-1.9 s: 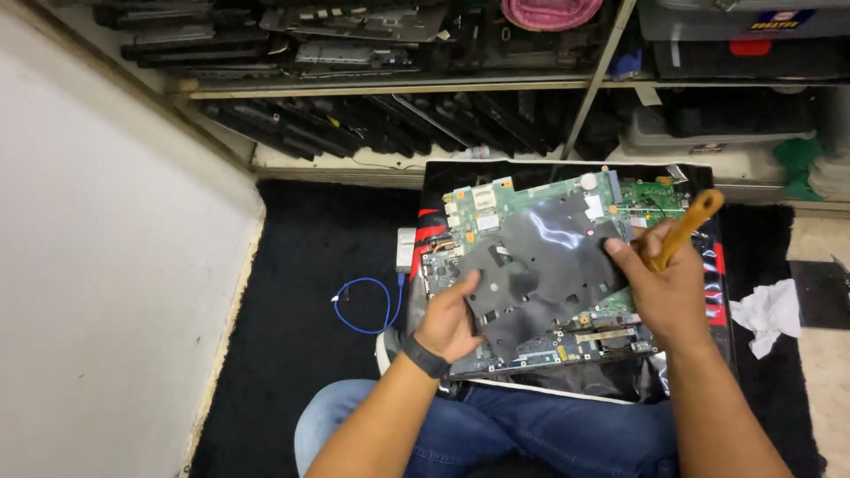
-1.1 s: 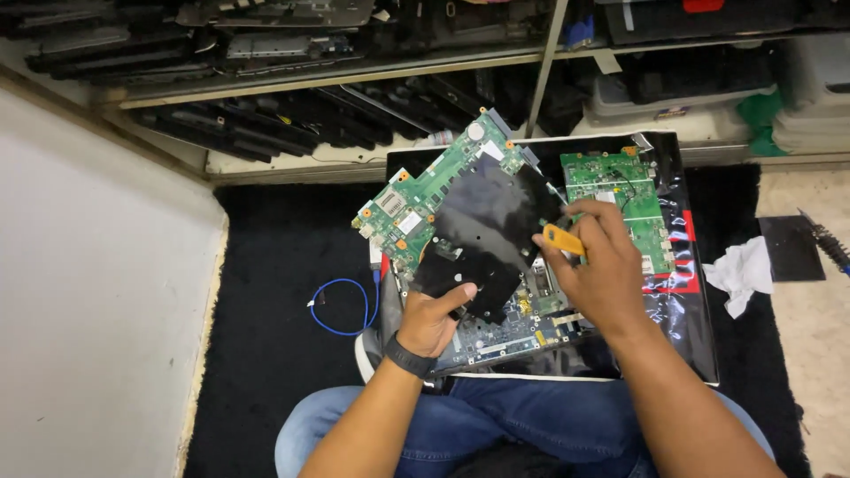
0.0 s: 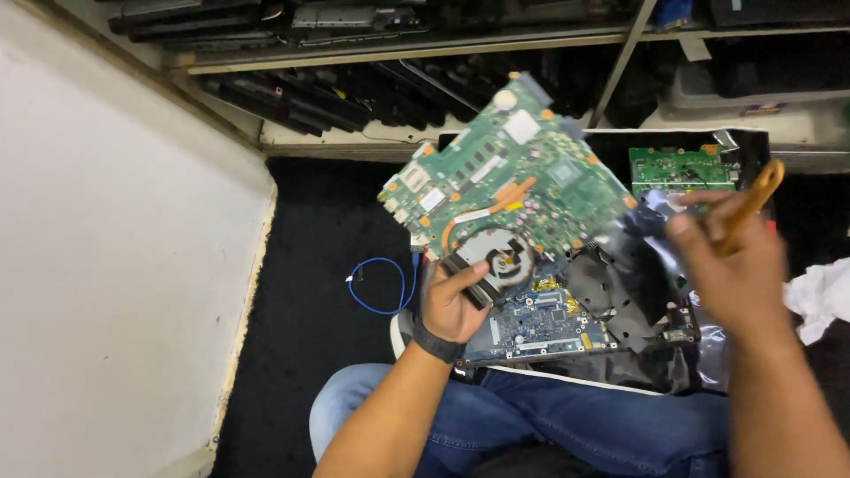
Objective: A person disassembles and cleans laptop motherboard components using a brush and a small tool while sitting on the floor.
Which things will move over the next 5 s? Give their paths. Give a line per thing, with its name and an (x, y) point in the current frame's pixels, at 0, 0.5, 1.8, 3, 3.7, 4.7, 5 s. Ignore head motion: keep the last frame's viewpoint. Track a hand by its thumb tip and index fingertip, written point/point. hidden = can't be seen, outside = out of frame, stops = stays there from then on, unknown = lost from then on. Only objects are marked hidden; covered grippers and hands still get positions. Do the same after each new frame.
green motherboard with copper heat pipe: (505, 179) (550, 199) (547, 199) (487, 178) (497, 180) (494, 189) (497, 197)
yellow-handled brush: (741, 212) (725, 221) (732, 225) (665, 241) (651, 244) (688, 244) (603, 288)
silver laptop cooling fan: (495, 260) (520, 275) (523, 284) (532, 252) (542, 251) (525, 254) (528, 258)
left hand: (485, 265)/(457, 217) (509, 265)/(471, 282) (516, 271)/(527, 244) (504, 260)/(491, 217) (470, 244)/(514, 216) (505, 265)/(481, 305) (519, 286)/(504, 262)
right hand: (676, 218)/(710, 239) (646, 247)/(694, 252) (651, 241)/(694, 260) (592, 262)/(631, 265) (582, 255)/(621, 265) (668, 243)/(641, 261) (565, 275)/(553, 279)

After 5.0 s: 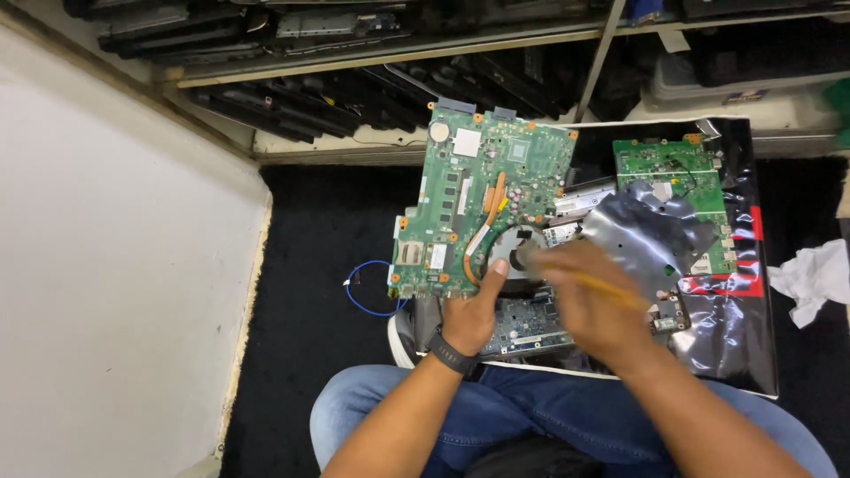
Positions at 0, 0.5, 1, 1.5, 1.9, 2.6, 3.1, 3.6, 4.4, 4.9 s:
green motherboard with copper heat pipe: (482, 195) (480, 190) (482, 185) (509, 204) (595, 176) (500, 197) (463, 189) (482, 195) (480, 191) (475, 197)
yellow-handled brush: (584, 279) (588, 290) (602, 252) (601, 247) (639, 269) (567, 270) (620, 233) (586, 235) stops
silver laptop cooling fan: (515, 254) (512, 256) (505, 266) (529, 269) (571, 237) (521, 249) (513, 236) (526, 250) stops
left hand: (508, 281)/(493, 258) (492, 265)/(478, 234) (484, 266)/(487, 269) (512, 270)/(520, 266) (542, 334)/(505, 221) (489, 260)/(528, 257) (493, 279)/(504, 280) (484, 257)/(497, 245) (481, 258)/(491, 256) (486, 263)/(498, 254)
right hand: (546, 267)/(537, 273) (544, 299)/(542, 314) (592, 238)/(561, 252) (548, 265)/(577, 264) (588, 252)/(597, 282) (552, 283)/(539, 249) (580, 244)/(587, 201) (551, 246)/(548, 248) (560, 245)/(554, 253) (550, 241)/(544, 226)

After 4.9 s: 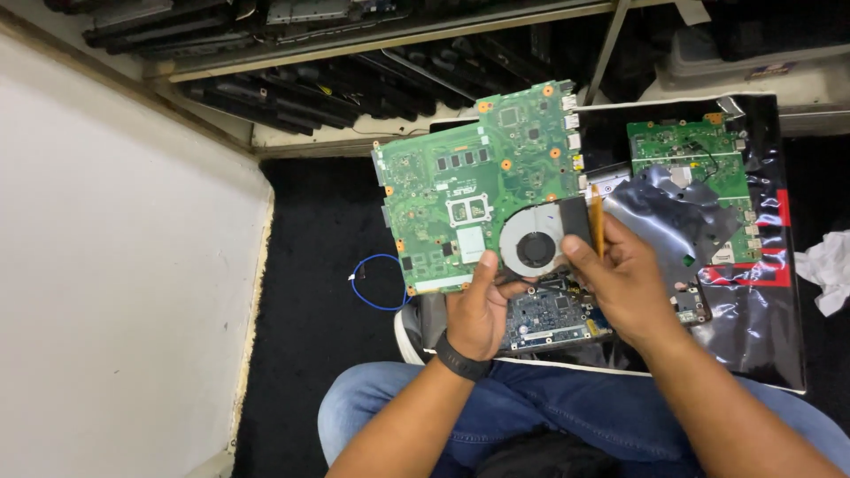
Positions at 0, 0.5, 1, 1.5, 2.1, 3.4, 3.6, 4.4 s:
green motherboard with copper heat pipe: (481, 189) (491, 192) (484, 195) (467, 186) (471, 191) (501, 196) (499, 208) (483, 182)
yellow-handled brush: (596, 223) (629, 235) (628, 235) (657, 230) (612, 255) (818, 232) (604, 287) (720, 235)
silver laptop cooling fan: (534, 242) (551, 240) (550, 237) (527, 232) (531, 234) (541, 262) (545, 263) (497, 270)
left hand: (494, 258)/(507, 248) (512, 268)/(531, 250) (514, 270)/(524, 245) (494, 262)/(510, 255) (502, 259)/(512, 246) (493, 265)/(520, 263) (519, 285)/(534, 279) (473, 261)/(463, 219)
right hand: (562, 234)/(556, 219) (568, 247)/(584, 215) (566, 241)/(587, 210) (667, 194)/(617, 198) (583, 248)/(575, 241) outside/(781, 217) (566, 297)/(564, 296) (708, 187)/(695, 182)

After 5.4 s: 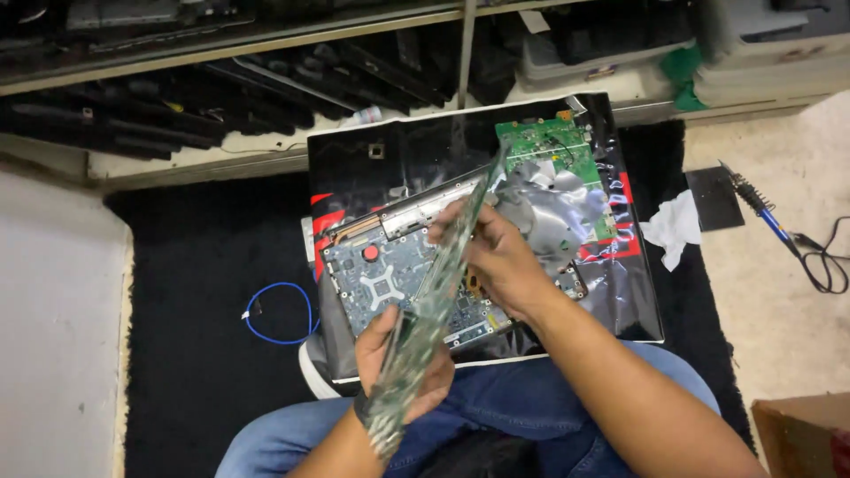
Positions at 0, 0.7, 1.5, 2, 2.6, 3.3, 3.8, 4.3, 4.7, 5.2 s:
green motherboard with copper heat pipe: (436, 299) (400, 213) (322, 189) (300, 191) (305, 197) (310, 186) (346, 184) (409, 198) (413, 200) (418, 195)
black plastic insulating sheet: (542, 215) (542, 215) (535, 241) (482, 279) stops
yellow-handled brush: (474, 281) (499, 265) (529, 245) (529, 245) (529, 245) (529, 245) hidden hidden hidden hidden
silver laptop cooling fan: hidden (385, 293) (328, 262) (313, 262) (317, 262) (326, 259) (364, 275) (416, 289) (415, 285) (425, 289)
small bright green circuit board: (551, 162) (551, 162) (551, 162) (551, 162) (552, 171) (521, 171) (464, 189) stops
small black screwdriver: hidden hidden hidden hidden hidden hidden (605, 146) (531, 171) (528, 170) (539, 167)
left hand: (385, 292)/(417, 337) (352, 266)/(348, 244) (306, 250)/(303, 232) (292, 255)/(286, 241) (296, 255)/(289, 243) (285, 247)/(281, 229) (316, 271)/(309, 235) (403, 287)/(399, 252) (401, 282)/(394, 248) (399, 294)/(401, 255)
right hand: (449, 245)/(442, 212) (541, 192)/(533, 199) (582, 269)/(585, 268) (609, 240)/(605, 235) (567, 192)/(584, 172) (557, 191)/(540, 188) (605, 177)/(612, 154) (498, 216)/(548, 243) (498, 215)/(544, 255) (509, 210)/(540, 244)

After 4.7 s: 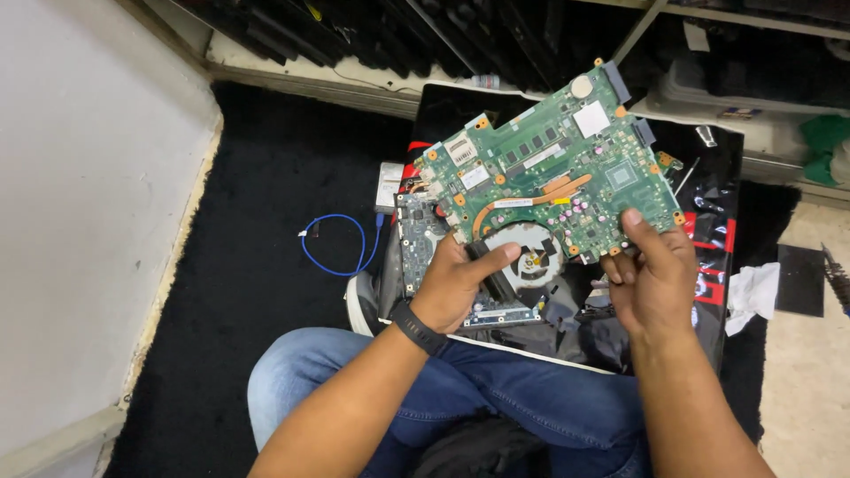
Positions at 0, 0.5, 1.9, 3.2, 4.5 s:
green motherboard with copper heat pipe: (551, 173) (556, 169) (488, 148) (504, 152) (539, 190)
silver laptop cooling fan: (525, 255) (532, 262) (497, 244) (497, 248) (504, 273)
small black screwdriver: (684, 181) (695, 181) (597, 255) (591, 218) (648, 230)
left hand: (517, 247)/(511, 214) (508, 258)/(515, 223) (488, 260)/(494, 218) (487, 249)/(492, 219) (491, 267)/(488, 254)
right hand: (629, 215)/(664, 270) (641, 214)/(662, 258) (535, 257)/(550, 234) (542, 255)/(569, 239) (671, 242)/(683, 236)

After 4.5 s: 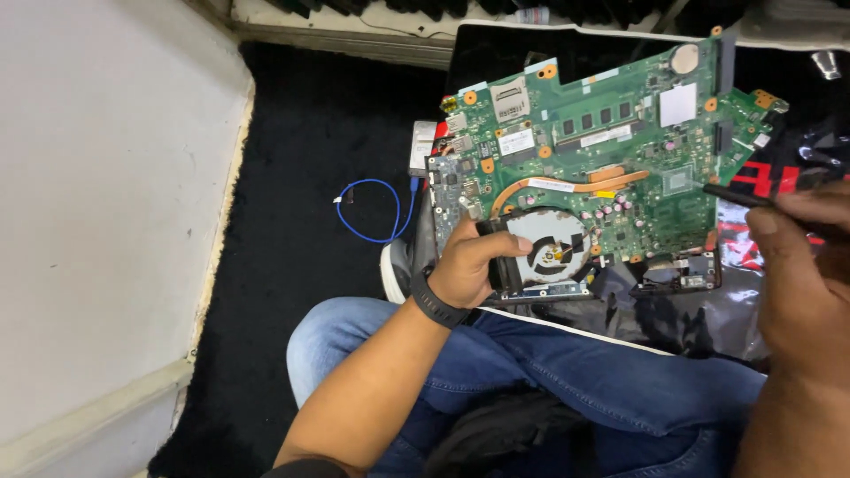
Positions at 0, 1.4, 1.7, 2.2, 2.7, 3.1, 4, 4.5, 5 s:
green motherboard with copper heat pipe: (591, 149) (588, 160) (603, 183) (604, 199) (574, 135) (543, 109) (533, 100) (548, 123) (541, 151)
silver laptop cooling fan: (546, 247) (551, 250) (567, 267) (565, 278) (545, 233) (539, 221) (578, 248) (607, 238) hidden
small black screwdriver: (733, 195) (731, 211) (733, 224) (737, 239) (774, 179) (631, 224) (675, 218) (642, 261) (697, 212)
left hand: (530, 240)/(528, 225) (539, 237)/(537, 214) (558, 245)/(558, 212) (556, 256)/(544, 227) (522, 227)/(524, 237) (511, 215)/(538, 186) (450, 197)/(472, 186) (519, 242)/(530, 265) (552, 285)/(554, 214)
right hand: (765, 210)/(782, 203) (743, 226)/(765, 221) (789, 228)/(761, 216) (756, 251)/(756, 211) (795, 211)/(821, 171) (611, 238)/(643, 245) (624, 239)/(662, 229) (593, 233)/(641, 255) (604, 221)/(665, 240)

